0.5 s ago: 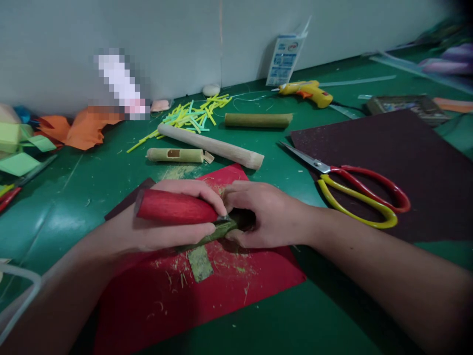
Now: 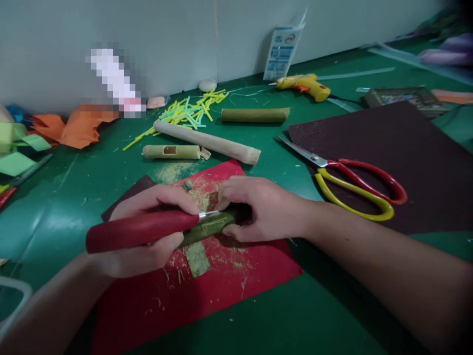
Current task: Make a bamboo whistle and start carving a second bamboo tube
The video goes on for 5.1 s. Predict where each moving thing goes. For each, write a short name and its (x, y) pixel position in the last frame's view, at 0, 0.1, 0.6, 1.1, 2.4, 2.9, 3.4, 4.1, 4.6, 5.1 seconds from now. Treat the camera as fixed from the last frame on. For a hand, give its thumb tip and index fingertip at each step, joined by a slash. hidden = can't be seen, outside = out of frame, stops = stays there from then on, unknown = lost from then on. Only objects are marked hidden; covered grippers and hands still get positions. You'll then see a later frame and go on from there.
red-handled carving knife: (148, 230) (160, 230) (163, 232) (164, 231) (142, 243) (130, 249) (146, 231) (160, 229) stops
left hand: (185, 227)/(196, 212) (191, 227)/(202, 219) (196, 233)/(210, 225) (210, 226)/(218, 222) (210, 231)/(206, 237) (189, 227)/(191, 238) (194, 219)/(202, 223) (206, 224)/(213, 221) stops
right hand: (228, 229)/(221, 217) (228, 229)/(223, 217) (227, 229)/(223, 217) (228, 227)/(219, 217) (228, 229)/(224, 218) (227, 227)/(227, 220) (226, 228)/(223, 218) (225, 229)/(229, 218) stops

